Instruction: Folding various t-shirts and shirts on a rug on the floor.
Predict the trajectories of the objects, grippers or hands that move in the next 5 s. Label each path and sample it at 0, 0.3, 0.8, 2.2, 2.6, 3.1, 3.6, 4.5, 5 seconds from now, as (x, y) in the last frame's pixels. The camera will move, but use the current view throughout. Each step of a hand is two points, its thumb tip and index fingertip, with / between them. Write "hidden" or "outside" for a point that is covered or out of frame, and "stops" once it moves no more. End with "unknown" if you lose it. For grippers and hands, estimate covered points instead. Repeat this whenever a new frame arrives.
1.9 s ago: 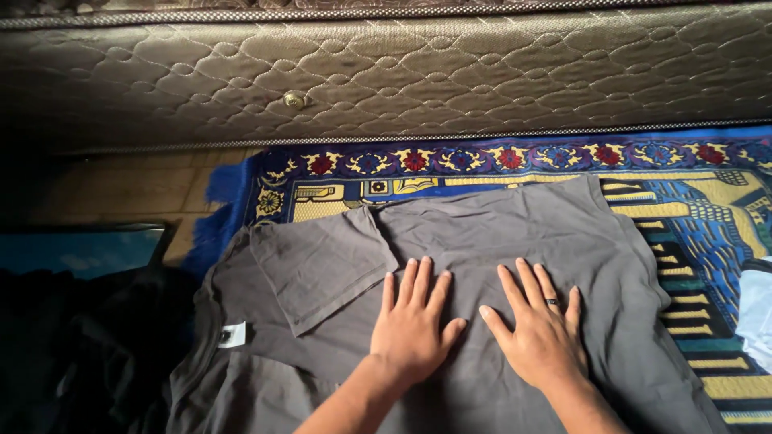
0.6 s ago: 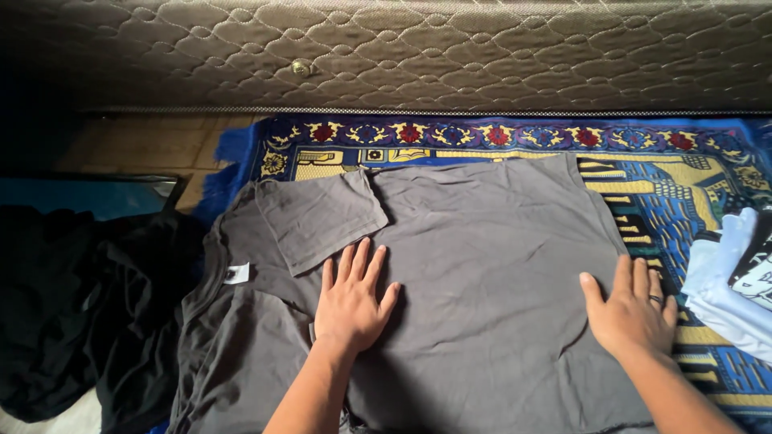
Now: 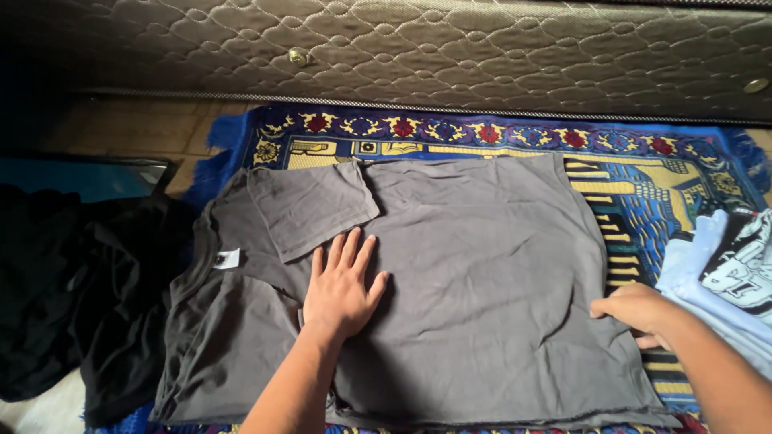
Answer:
gray t-shirt: (404, 292) (406, 294) (404, 291) (415, 281) (415, 281) (415, 281) (415, 281) (420, 267) (418, 274)
left hand: (385, 275)/(369, 235) (387, 276)/(370, 236) (387, 275)/(369, 235) (387, 273)/(368, 233) (391, 271)/(373, 232) (392, 271)/(375, 232) (375, 230)/(366, 200) (297, 185)/(293, 167) (287, 190)/(290, 173)
right hand: (593, 310)/(600, 314) (611, 338)/(621, 331) (626, 341)/(623, 338) (425, 255)/(432, 217) (430, 216)/(442, 188) (438, 193)/(451, 165) (438, 191)/(451, 162) (465, 179)/(459, 148) (528, 181)/(519, 176)

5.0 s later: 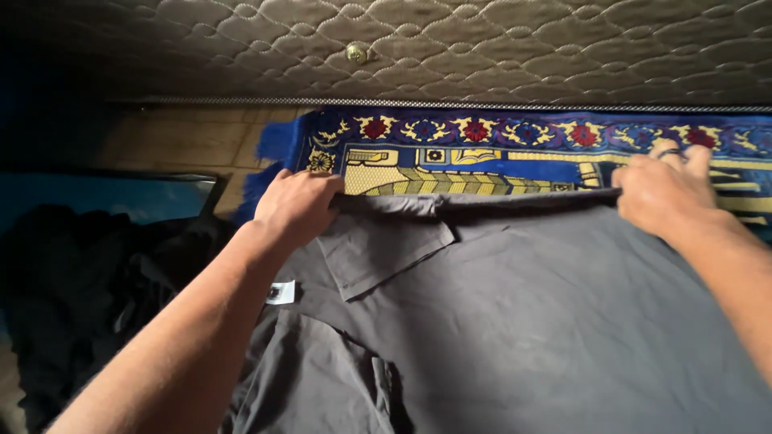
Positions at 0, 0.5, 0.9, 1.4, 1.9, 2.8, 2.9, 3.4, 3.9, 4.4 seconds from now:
gray t-shirt: (489, 313) (511, 363) (510, 393) (508, 397) (503, 392) (504, 386) (506, 382) (496, 320) (506, 302) (501, 311)
left hand: (334, 212)/(337, 193) (310, 266)/(315, 250) (295, 314)/(315, 292) (315, 359)/(301, 335) (297, 304)/(299, 271) (271, 268)/(253, 267) (250, 285)/(251, 268) (255, 187)/(246, 179) (297, 210)/(272, 190) (337, 314)/(295, 285)
right hand: (634, 198)/(618, 191) (742, 246)/(727, 245) (761, 336)/(738, 332) (769, 356)/(749, 356) (666, 302)/(629, 256) (744, 272)/(759, 266) (757, 268)/(759, 267) (771, 206)/outside (701, 228)/(724, 211) (570, 286)/(596, 247)

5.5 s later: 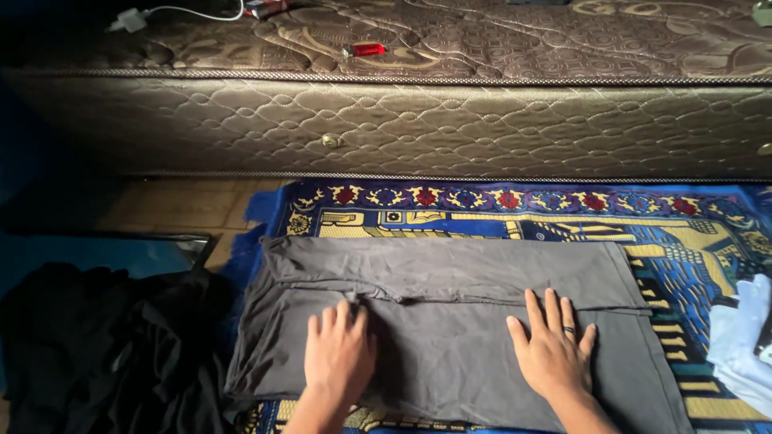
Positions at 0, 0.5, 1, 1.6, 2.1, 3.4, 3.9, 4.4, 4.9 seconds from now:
left hand: (375, 339)/(364, 306) (341, 316)/(332, 312) (378, 295)/(362, 296) (321, 346)/(300, 321) (337, 417)/(348, 380) (315, 399)/(321, 388) (315, 396)/(320, 382) (322, 379)/(320, 365) (299, 376)/(298, 355)
right hand: (512, 322)/(533, 292) (512, 323)/(533, 292) (512, 323)/(533, 291) (512, 327)/(535, 293) (526, 382)/(519, 339) outside/(528, 380) outside/(529, 377) outside/(529, 384) (584, 425)/(541, 378)

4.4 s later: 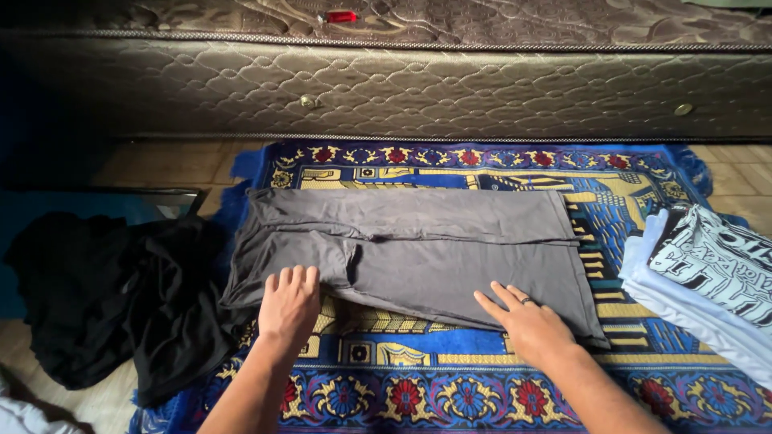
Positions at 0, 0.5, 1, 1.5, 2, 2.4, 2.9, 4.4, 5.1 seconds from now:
gray t-shirt: (410, 256) (411, 255) (414, 245) (410, 234) (417, 224) (418, 231) (422, 231) (414, 234) (414, 234)
left hand: (310, 294)/(309, 283) (291, 294)/(290, 279) (255, 274)/(251, 265) (244, 243)/(231, 239) (256, 217)/(241, 212) (263, 231)/(250, 228) (273, 235)/(260, 225) (315, 272)/(290, 242) (308, 272)/(280, 244)
right hand: (523, 332)/(478, 294) (518, 321)/(488, 290) (543, 305)/(519, 291) (581, 279)/(581, 275) (577, 238)/(581, 248) (571, 246)/(587, 251) (562, 252)/(581, 236) (508, 272)/(521, 242) (516, 267)/(535, 241)

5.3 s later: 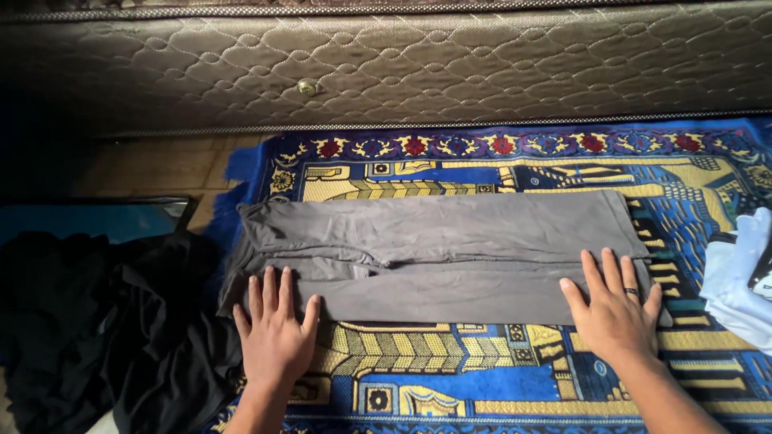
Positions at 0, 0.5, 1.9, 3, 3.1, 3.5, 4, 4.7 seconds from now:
gray t-shirt: (440, 258) (440, 258) (440, 258) (440, 258) (440, 258) (439, 252) (432, 252) (356, 247)
right hand: (566, 284)/(589, 251) (566, 282)/(590, 249) (569, 278)/(593, 244) (598, 259)/(627, 234) (618, 242)/(657, 230) (616, 232)/(672, 242) (598, 218)/(622, 216) (365, 185)/(373, 180)

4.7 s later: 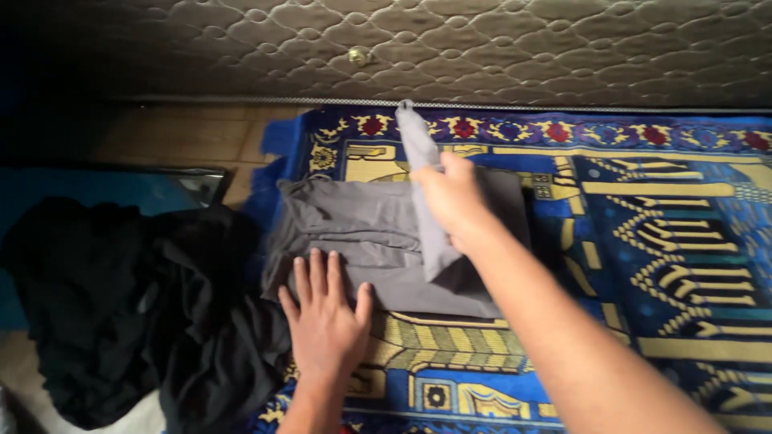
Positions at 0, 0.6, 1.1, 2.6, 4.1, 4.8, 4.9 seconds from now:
gray t-shirt: (404, 241) (392, 242) (389, 239) (397, 240) (499, 263) (511, 275) (508, 284)
left hand: (365, 287)/(330, 253) (370, 287)/(332, 253) (371, 287)/(335, 256) (369, 288)/(335, 261) (347, 299)/(330, 266) (436, 290)/(401, 277) (454, 280)/(416, 278)
right hand: (417, 174)/(423, 168) (312, 220)/(309, 217) (382, 216)/(393, 187) (466, 187)/(474, 200) (615, 253)/(612, 259) (630, 294)/(624, 295) (637, 316)/(632, 318)

